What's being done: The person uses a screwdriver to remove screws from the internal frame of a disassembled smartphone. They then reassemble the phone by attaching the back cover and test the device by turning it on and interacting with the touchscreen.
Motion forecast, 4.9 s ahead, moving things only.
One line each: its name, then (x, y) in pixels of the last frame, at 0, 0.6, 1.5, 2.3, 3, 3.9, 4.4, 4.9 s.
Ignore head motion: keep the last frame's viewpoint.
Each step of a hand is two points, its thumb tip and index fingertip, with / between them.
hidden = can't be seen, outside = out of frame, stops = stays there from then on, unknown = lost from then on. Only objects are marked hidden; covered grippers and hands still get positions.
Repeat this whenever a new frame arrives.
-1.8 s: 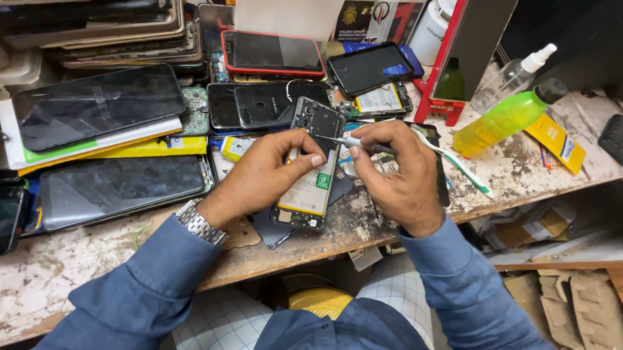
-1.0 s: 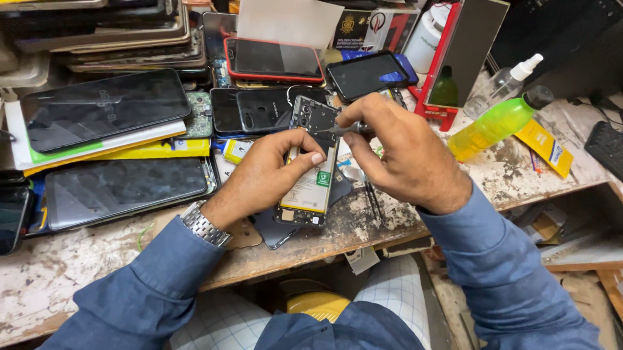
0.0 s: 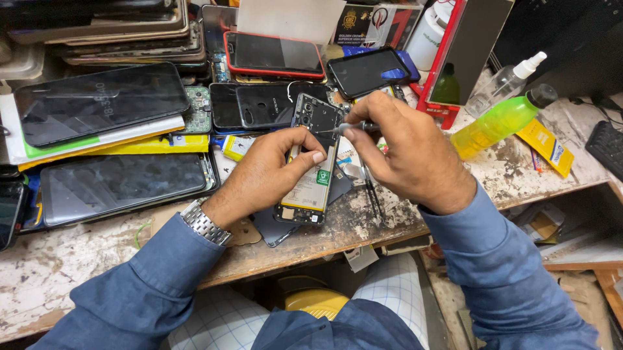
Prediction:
opened smartphone with exposed battery: (309, 159) (306, 159) (307, 157) (299, 148) stops
silver precision screwdriver: (352, 128) (346, 124) (347, 123) (365, 136) (361, 140) (358, 145) (357, 145) (350, 146)
left hand: (321, 157)/(318, 159) (317, 157)/(313, 159) (315, 155)/(314, 156) (297, 123)/(309, 133) (303, 129)/(313, 138) (302, 128)/(308, 132) stops
right hand: (347, 132)/(356, 115) (343, 127)/(341, 101) (337, 129)/(341, 106) (354, 141)/(372, 124) (352, 144)/(368, 130) (348, 150)/(364, 138) (347, 151)/(363, 140) (343, 157)/(354, 148)

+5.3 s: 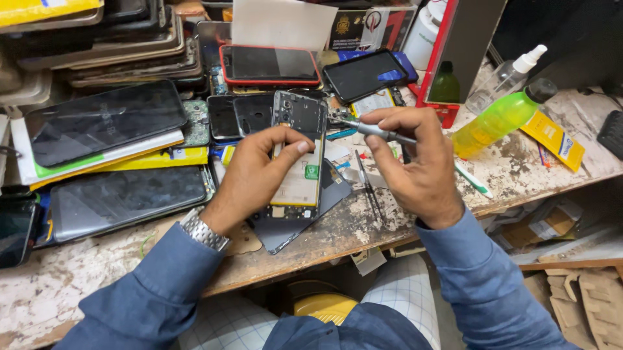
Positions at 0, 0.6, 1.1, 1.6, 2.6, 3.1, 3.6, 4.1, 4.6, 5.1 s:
silver precision screwdriver: (377, 131) (357, 114) (371, 96) (366, 104) (364, 105) (357, 109) (349, 113) (340, 113) stops
left hand: (304, 147)/(309, 148) (313, 156)/(313, 154) (311, 154)/(314, 154) (314, 157)/(317, 157) (313, 156)/(315, 156) (314, 158)/(313, 157) stops
right hand: (369, 138)/(386, 122) (347, 121)/(360, 103) (369, 105)/(384, 88) (371, 102)/(373, 96) (366, 106)/(369, 100) (357, 113)/(362, 104) (350, 119)/(353, 109) (335, 120)/(334, 105) (335, 112)/(334, 97) (332, 109)/(337, 93)

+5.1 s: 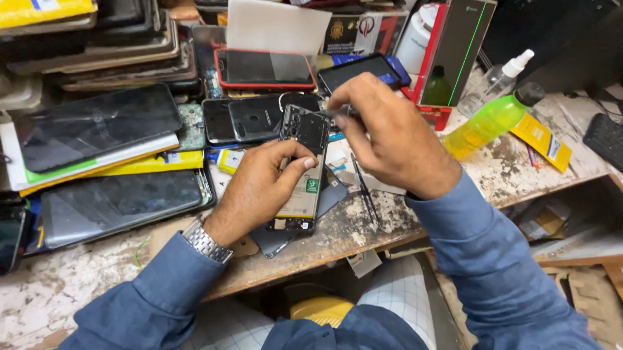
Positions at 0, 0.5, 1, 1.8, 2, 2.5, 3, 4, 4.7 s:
opened smartphone with exposed battery: (299, 168) (298, 169) (298, 166) (295, 164) (295, 164) (294, 158) (290, 159) (293, 161) (300, 168)
silver precision screwdriver: (339, 113) (335, 103) (335, 107) (332, 100) (332, 97) (338, 97) (341, 139) (345, 136) (357, 126)
left hand: (310, 162)/(308, 162) (309, 163)/(307, 162) (309, 161)/(306, 159) (305, 159)/(302, 157) (307, 160)/(302, 158) (301, 149)/(304, 149) (279, 126)/(298, 140) (285, 130)/(300, 146) (305, 154)/(310, 164)
right hand: (330, 112)/(336, 96) (331, 106)/(336, 88) (327, 102)/(331, 85) (332, 102)/(333, 80) (327, 105)/(329, 79) (327, 100)/(336, 81) (341, 146)/(351, 133) (344, 141)/(357, 130) (359, 131)/(369, 125)

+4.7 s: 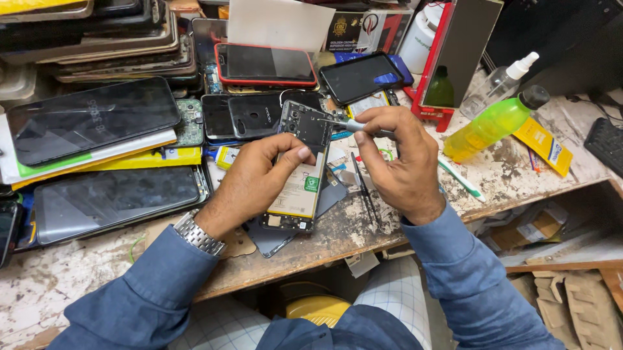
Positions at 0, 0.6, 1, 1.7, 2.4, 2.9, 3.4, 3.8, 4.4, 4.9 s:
silver precision screwdriver: (358, 126) (352, 123) (362, 122) (352, 127) (349, 128) (332, 129) (332, 112) (329, 109) (333, 116) (333, 111)
left hand: (305, 153)/(309, 164) (308, 152)/(310, 164) (309, 155)/(311, 164) (316, 168)/(315, 171) (316, 168)/(314, 170) (312, 167)/(309, 170) stops
right hand: (359, 132)/(370, 125) (355, 131)/(365, 124) (363, 128)/(372, 122) (353, 136)/(364, 126) (350, 139)/(360, 132) (327, 131)/(322, 110) (324, 123)/(323, 101) (321, 119)/(324, 91) (319, 115)/(324, 94) (322, 120)/(326, 98)

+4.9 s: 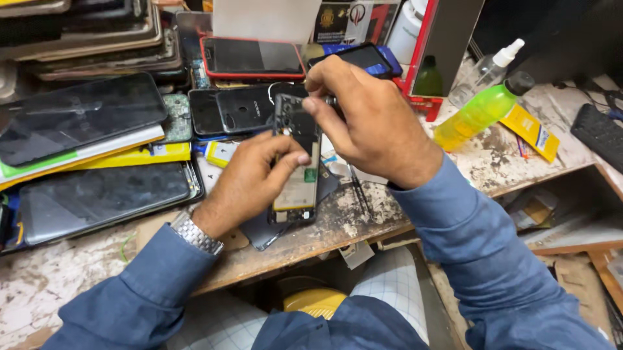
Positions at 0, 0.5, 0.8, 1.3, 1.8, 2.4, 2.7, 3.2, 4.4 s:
opened smartphone with exposed battery: (296, 159) (287, 147) stops
silver precision screwdriver: (323, 100) (348, 130) (334, 139) (325, 141) (329, 142) (365, 111) (359, 112) (361, 114) (357, 104)
left hand: (303, 159)/(300, 160) (273, 117)/(290, 134) (274, 117)/(291, 136) (278, 120)/(295, 136) (276, 119)/(299, 131) (293, 145)/(263, 65) (293, 146)/(261, 66) (291, 145)/(257, 67) (289, 147)/(250, 73)
right hand: (313, 109)/(315, 86) (337, 136)/(358, 122) (326, 144)/(343, 130) (319, 148)/(333, 137) (322, 149)/(337, 138) (360, 117)/(379, 103) (354, 119)/(370, 105) (358, 121)/(374, 109) (350, 101)/(361, 81)

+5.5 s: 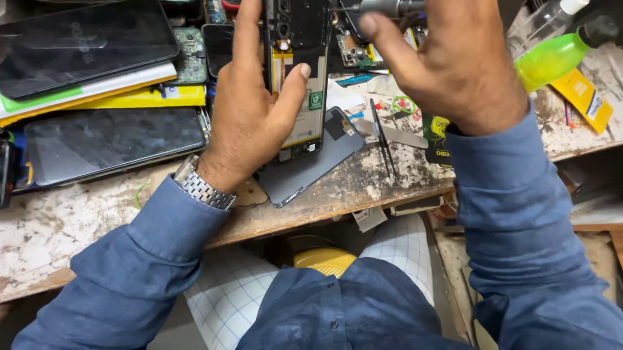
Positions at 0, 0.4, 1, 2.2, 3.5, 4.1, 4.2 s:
opened smartphone with exposed battery: (295, 78) (292, 74) (264, 50) (173, 11) (324, 189) (323, 202) (328, 208)
silver precision screwdriver: (382, 6) (381, 5) outside (301, 90) hidden hidden hidden
dark phone back cover with gray inner side: (306, 160) (306, 160) (306, 160) (294, 146) (349, 225) (345, 241) (351, 250)
left hand: (302, 69)/outside (297, 69)/outside (268, 23)/outside outside (260, 225)/(278, 88) (265, 254)/(283, 109) (274, 257)/(289, 112)
right hand: (388, 15)/(394, 6) (379, 14)/outside (374, 4)/outside (328, 139)/(313, 120) (297, 249)/(335, 158) (297, 254)/(328, 176) (298, 258)/(330, 178)

